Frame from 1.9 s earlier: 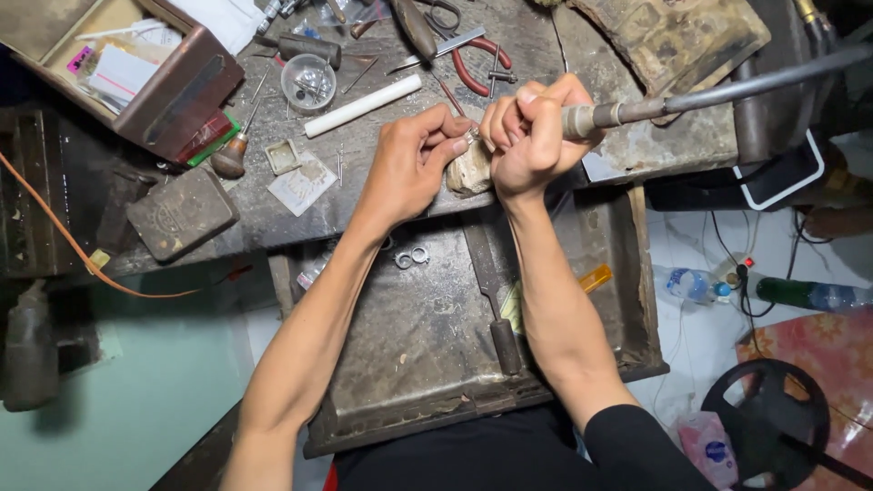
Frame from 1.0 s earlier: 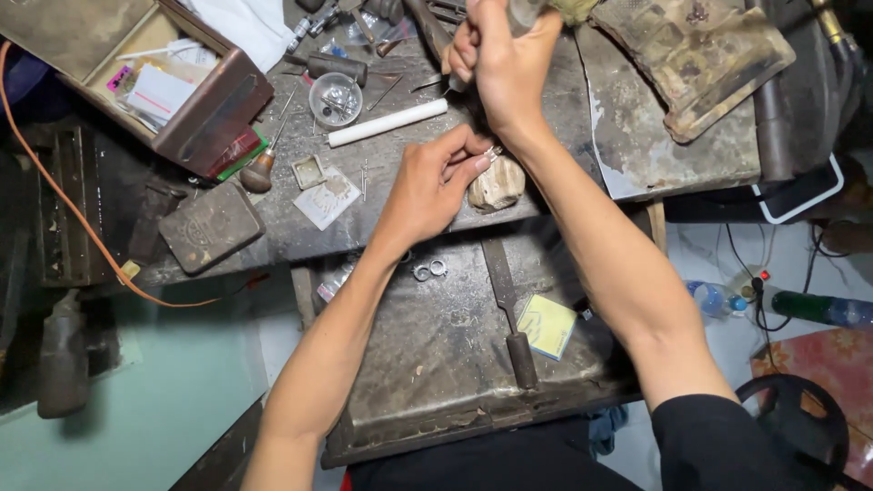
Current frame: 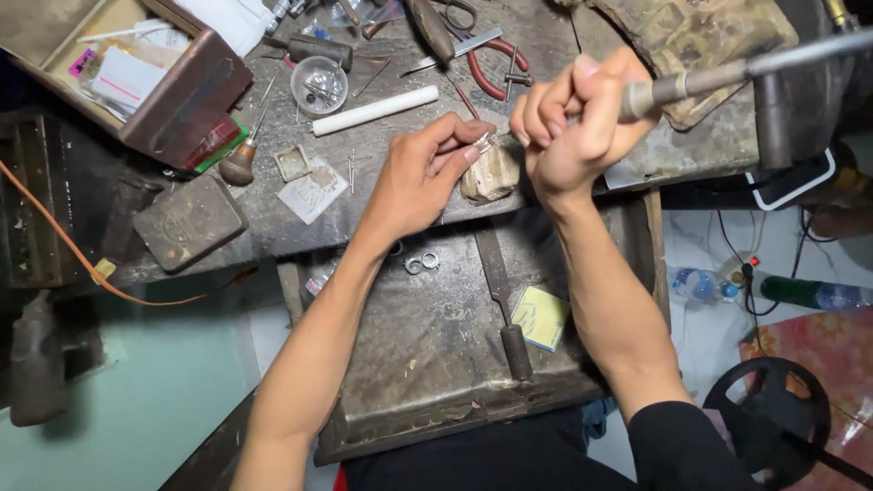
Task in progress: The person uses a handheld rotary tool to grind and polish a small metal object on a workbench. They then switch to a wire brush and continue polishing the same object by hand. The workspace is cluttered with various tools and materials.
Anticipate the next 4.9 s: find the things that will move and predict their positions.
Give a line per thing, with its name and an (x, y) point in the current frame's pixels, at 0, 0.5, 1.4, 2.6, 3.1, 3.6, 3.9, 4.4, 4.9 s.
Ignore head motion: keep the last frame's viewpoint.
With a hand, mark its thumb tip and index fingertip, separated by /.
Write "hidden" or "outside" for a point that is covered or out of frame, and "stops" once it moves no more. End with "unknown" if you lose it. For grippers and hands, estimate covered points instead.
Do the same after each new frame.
silver rotary tool handpiece: (607, 106) (591, 132) (593, 140) (590, 140) (570, 127) (570, 123) (573, 129) (586, 145) (577, 139)
right hand: (581, 67)/(589, 103) (566, 97)/(576, 127) (571, 104)/(581, 130) (566, 106)/(577, 131) (544, 90)/(559, 121) (542, 89)/(562, 118) (544, 92)/(556, 124) (565, 109)/(576, 134) (551, 103)/(567, 130)

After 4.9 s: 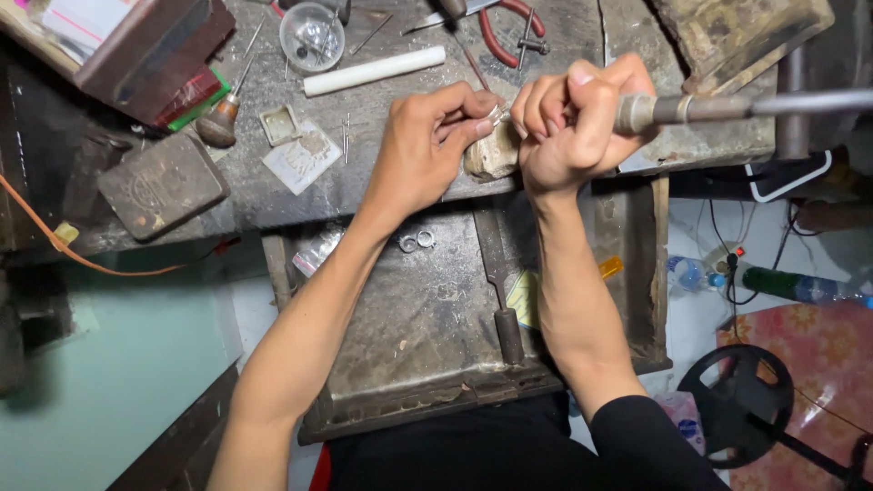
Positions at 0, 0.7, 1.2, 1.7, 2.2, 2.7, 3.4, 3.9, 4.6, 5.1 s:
silver rotary tool handpiece: (603, 115) (598, 105) (591, 113) (606, 125) (607, 123) (606, 124) (601, 122) (600, 121) (602, 125) (605, 133)
right hand: (578, 71)/(592, 103) (571, 61)/(587, 97) (562, 72)/(576, 104) (585, 84)/(593, 115) (583, 84)/(594, 113) (585, 85)/(591, 116) (573, 82)/(591, 113) (575, 80)/(592, 108) (577, 86)/(586, 119) (581, 92)/(593, 120)

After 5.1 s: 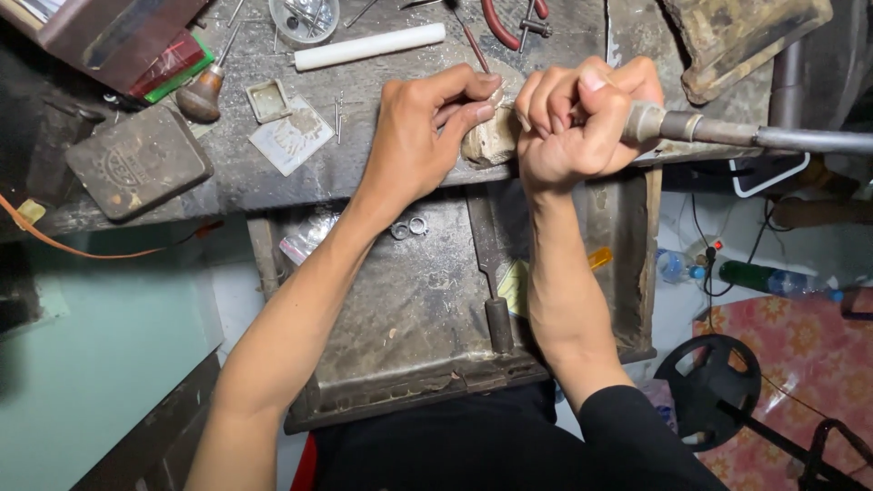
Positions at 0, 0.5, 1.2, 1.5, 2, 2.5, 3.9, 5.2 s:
silver rotary tool handpiece: (611, 119) (604, 114) (612, 114) (662, 114) (654, 83) (652, 73) outside (623, 10)
small silver ring: (496, 98) (497, 99) (494, 97) (493, 94) (483, 90) (484, 87) (495, 91) (494, 198)
left hand: (493, 107)/(492, 105) (495, 105)/(490, 106) (491, 105)/(486, 106) (488, 108)/(500, 78) (474, 105)/(478, 51) (480, 107)/(473, 55) (492, 113)/(496, 67) (495, 216)/(488, 159)
right hand: (590, 74)/(600, 104) (578, 70)/(589, 102) (589, 77)/(596, 110) (650, 69)/(638, 108) (698, 30)/(682, 84) (721, 9)/(693, 47) outside unknown

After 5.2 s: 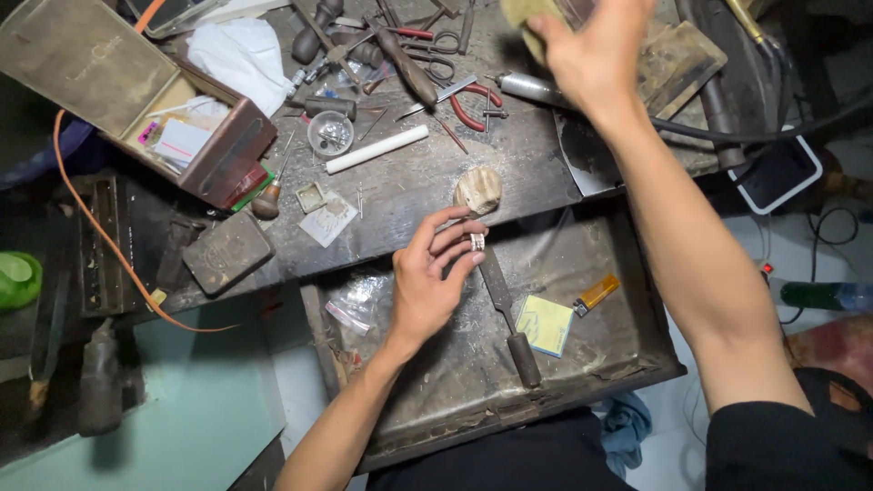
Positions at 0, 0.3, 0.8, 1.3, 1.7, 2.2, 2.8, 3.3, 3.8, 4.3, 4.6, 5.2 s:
small silver ring: (477, 241) hidden hidden hidden (461, 268) hidden hidden hidden hidden hidden hidden hidden
yellow-handled brush: hidden (511, 219) (506, 231) (477, 275) (510, 249) (525, 235) (521, 227) (536, 231) (519, 166) (469, 168) stops
workbench drawer: (484, 334) (484, 334) (484, 334) (484, 334) (484, 334) (484, 334) (484, 334) (484, 334) (484, 334) (485, 343) (490, 370) (490, 367)
left hand: (481, 255)/(466, 213) (480, 254)/(468, 224) (474, 255)/(471, 227) (449, 262)/(468, 265) (472, 273)/(471, 260) (472, 267)/(457, 255) (471, 282)/(463, 259) (470, 287)/(473, 275) (471, 279)/(469, 266) (535, 434)/(506, 428) (532, 466)/(503, 459) (417, 269)/(425, 262)

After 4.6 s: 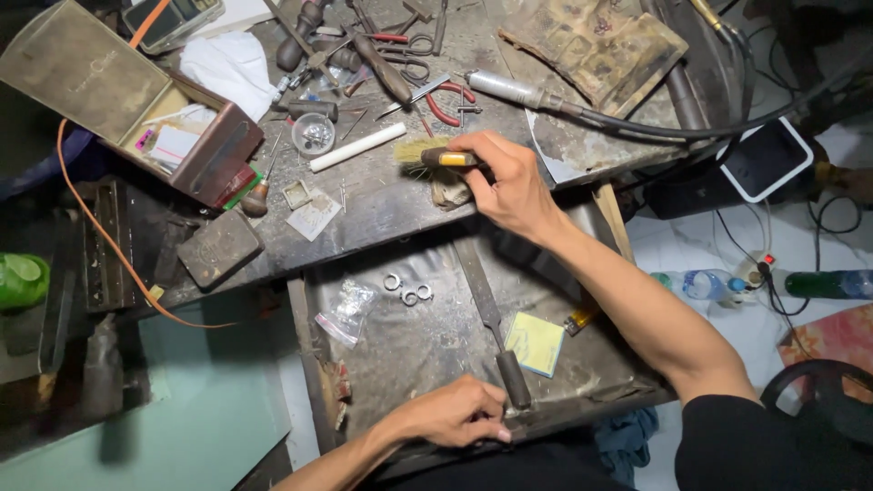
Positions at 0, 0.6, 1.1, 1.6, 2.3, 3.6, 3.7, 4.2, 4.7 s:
small silver ring: hidden hidden hidden (418, 182) hidden (426, 229) (423, 228) (423, 225) hidden
yellow-handled brush: (438, 155) (442, 155) (434, 159) (472, 159) (464, 199) (509, 163) (508, 145) (491, 215) (501, 143)
left hand: (512, 438)/(486, 434) (403, 257)/(411, 251) (458, 246)/(466, 228) (427, 197)/(417, 169) (413, 202)/(416, 183) (440, 236)/(432, 221) (437, 233)/(429, 218) (434, 228)/(427, 214) (447, 125)/(450, 108)
right hand: (476, 164)/(455, 148) (471, 164)/(454, 153) (466, 170)/(445, 159) (489, 163)/(500, 137) (490, 190)/(502, 170) (539, 162)/(498, 158) (538, 158)/(500, 152) (530, 206)/(489, 205) (545, 137)/(508, 135)

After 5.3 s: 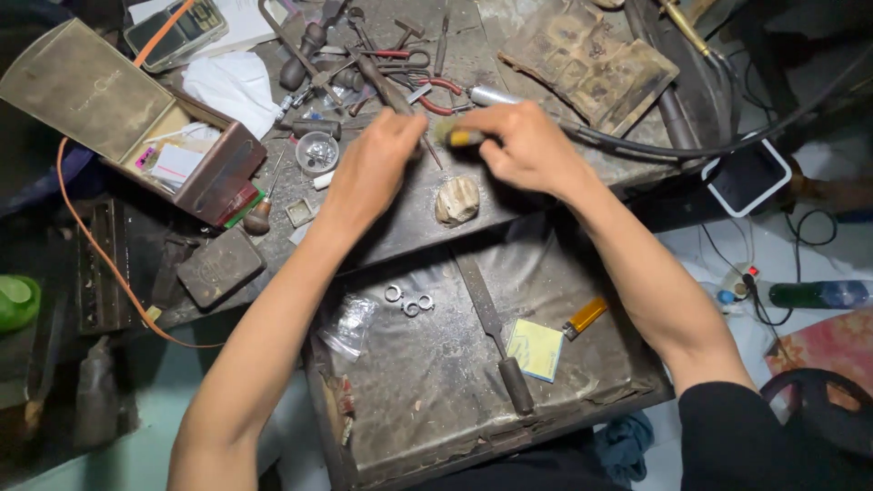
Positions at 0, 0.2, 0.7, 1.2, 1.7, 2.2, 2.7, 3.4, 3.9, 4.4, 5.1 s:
small silver ring: hidden hidden hidden (395, 222) (482, 300) (489, 281) hidden hidden hidden hidden hidden
yellow-handled brush: (458, 134) (446, 138) (406, 155) (387, 167) (379, 212) (400, 173) (399, 162) hidden hidden (424, 264) (445, 205)
white tube: (326, 180) (317, 177) (334, 143) (307, 182) stops
small steel caliper: (416, 95) (359, 122) stops
thin reddish needle file: (434, 154) (415, 156) (368, 160) (333, 165) stops
left hand: (405, 144)/(422, 135) (395, 165)/(411, 160) (330, 169)/(344, 171) (400, 233)/(399, 219) (482, 298)/(483, 286) (487, 288)/(489, 269) (481, 283)/(483, 270) (479, 297)/(477, 294) (489, 297)/(485, 295) (499, 288)/(494, 289) (492, 291)/(485, 286)
right hand: (490, 142)/(457, 129) (483, 141)/(451, 134) (431, 162)/(403, 155) (413, 166)/(384, 169) (401, 209)/(374, 218) (424, 193)/(417, 190) (394, 190)/(385, 174) (448, 242)/(384, 220) (448, 227)/(366, 223) (456, 258)/(440, 249) (477, 208)/(457, 216)

